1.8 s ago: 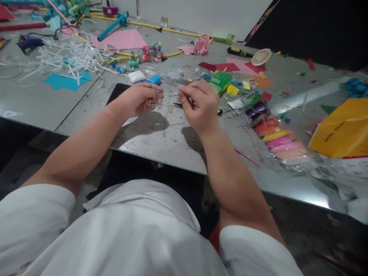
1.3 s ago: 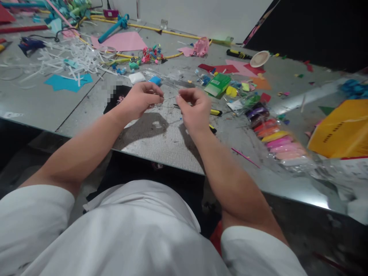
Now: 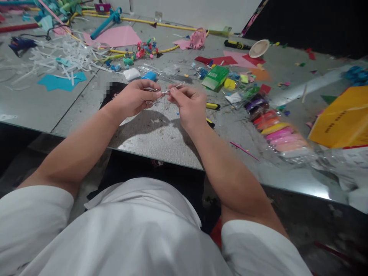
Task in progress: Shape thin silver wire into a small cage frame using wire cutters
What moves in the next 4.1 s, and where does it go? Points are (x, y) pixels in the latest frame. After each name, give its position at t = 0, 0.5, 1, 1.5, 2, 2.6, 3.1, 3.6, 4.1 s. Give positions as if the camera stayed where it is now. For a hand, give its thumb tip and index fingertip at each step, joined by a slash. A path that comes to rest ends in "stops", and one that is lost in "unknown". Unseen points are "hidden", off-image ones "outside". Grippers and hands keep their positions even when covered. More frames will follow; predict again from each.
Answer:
thin silver wire frame: (164, 93) (163, 95) (163, 94) (163, 97) (162, 96) (161, 95) (161, 95) (160, 100) (163, 104)
left hand: (165, 96)/(156, 90) (161, 99)/(156, 92) (160, 99)/(154, 89) (162, 101)/(156, 93) (161, 99)/(155, 94) (157, 97)/(151, 92) (159, 97)/(150, 91) (159, 98)/(153, 94) (164, 103)/(157, 103)
right hand: (158, 83)/(167, 93) (161, 84)/(167, 98) (162, 88)/(168, 94) (167, 94)/(165, 102) (165, 97)/(166, 96) (163, 96)/(161, 88) (157, 98)/(163, 95) (167, 101)/(163, 102) (165, 99)/(169, 111)

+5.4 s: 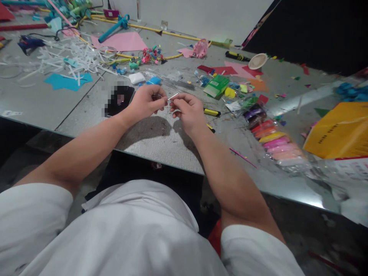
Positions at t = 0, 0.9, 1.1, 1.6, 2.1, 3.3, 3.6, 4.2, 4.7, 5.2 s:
left hand: (171, 102)/(163, 103) (160, 101)/(159, 102) (160, 100)/(159, 101) (169, 96)/(162, 99) (168, 95)/(157, 105) (168, 94)/(161, 101) (167, 95)/(160, 103) (161, 106)/(165, 105) (161, 103)/(164, 102) (166, 100)/(163, 102)
right hand: (167, 96)/(167, 100) (167, 90)/(171, 101) (163, 90)/(169, 102) (161, 94)/(171, 101) (163, 104)/(172, 105) (167, 89)/(175, 95) (165, 94)/(176, 99) (170, 99)/(176, 103) (171, 97)/(177, 97) (169, 93)/(175, 99)

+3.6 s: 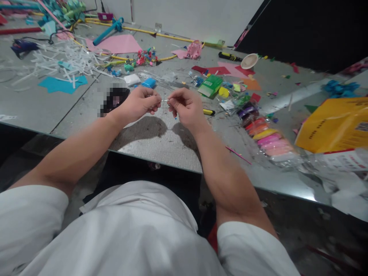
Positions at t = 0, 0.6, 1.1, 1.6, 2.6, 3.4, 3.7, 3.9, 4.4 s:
thin silver wire frame: (163, 100) (165, 102) (164, 101) (164, 100) (165, 97) (159, 90) (154, 83) (155, 87) (157, 93)
black and yellow wire cutters: (204, 113) (204, 113) (204, 113) (204, 113) (204, 113) (191, 113) (193, 99) (194, 90) (191, 95)
left hand: (162, 95)/(155, 104) (157, 107)/(161, 106) (157, 104)/(160, 103) (161, 100)/(158, 102) (171, 90)/(155, 99) (162, 86)/(154, 94) (158, 81)/(149, 90) (160, 87)/(150, 91) (158, 96)/(155, 97)
right hand: (159, 94)/(170, 99) (165, 100)/(171, 104) (166, 98)/(172, 98) (164, 94)/(170, 99) (164, 87)/(169, 93) (197, 126)/(196, 116) (195, 111)/(193, 101) (196, 100)/(196, 82) (197, 103)/(194, 90)

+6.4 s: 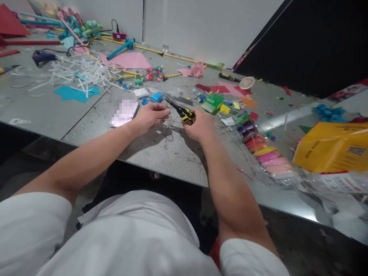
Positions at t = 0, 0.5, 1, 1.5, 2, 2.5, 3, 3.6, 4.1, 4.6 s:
thin silver wire frame: (165, 117) (167, 118) (164, 111) (164, 112) (162, 110) (162, 108) (161, 108) (161, 106) (157, 102) (157, 99)
black and yellow wire cutters: (186, 115) (195, 112) (189, 116) (187, 116) (183, 119) (181, 120) (180, 121) (180, 120) (183, 114) (183, 115)
left hand: (173, 109)/(165, 110) (176, 109)/(167, 111) (175, 98)/(163, 106) (172, 100)/(162, 107) (171, 99)/(159, 106) (173, 94)/(157, 104) (171, 93)/(156, 105) (172, 94)/(155, 102) (166, 92)/(153, 96) (165, 89)/(155, 91)
right hand: (184, 124)/(184, 117) (193, 121)/(192, 109) (184, 121)/(184, 116) (179, 121)/(181, 118) (175, 122)/(178, 121) (172, 123)/(177, 123) (169, 125)/(178, 127) (167, 122)/(178, 127) (181, 122)/(182, 112) (178, 121)/(180, 116)

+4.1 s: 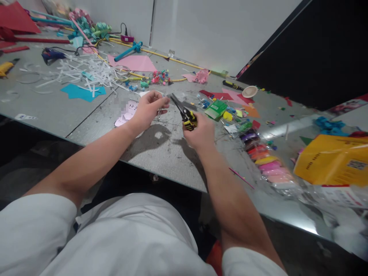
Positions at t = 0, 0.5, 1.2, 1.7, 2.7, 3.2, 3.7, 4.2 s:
black and yellow wire cutters: (188, 119) (187, 120) (185, 121) (184, 125) (186, 119) stops
right hand: (185, 127)/(186, 116) (182, 126)/(184, 120) (180, 127)/(181, 123) (176, 127)/(179, 128) (182, 126)/(183, 122) (184, 126)/(185, 121) stops

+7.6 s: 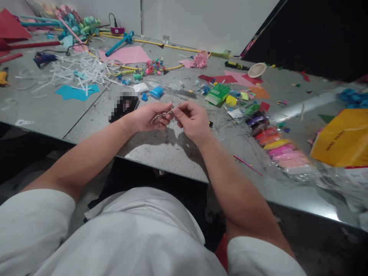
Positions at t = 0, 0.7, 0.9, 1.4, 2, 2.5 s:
thin silver wire frame: (164, 115) (170, 108) (170, 111) stops
left hand: (175, 99)/(167, 112) (172, 105)/(166, 106) (173, 109)/(168, 105) (176, 108)/(165, 111) (173, 117)/(167, 109) (172, 109)/(167, 106)
right hand: (163, 108)/(174, 113) (177, 101)/(179, 100) (169, 110)/(171, 107) (170, 111)/(170, 115) (169, 109)/(179, 118) (174, 110)/(171, 114)

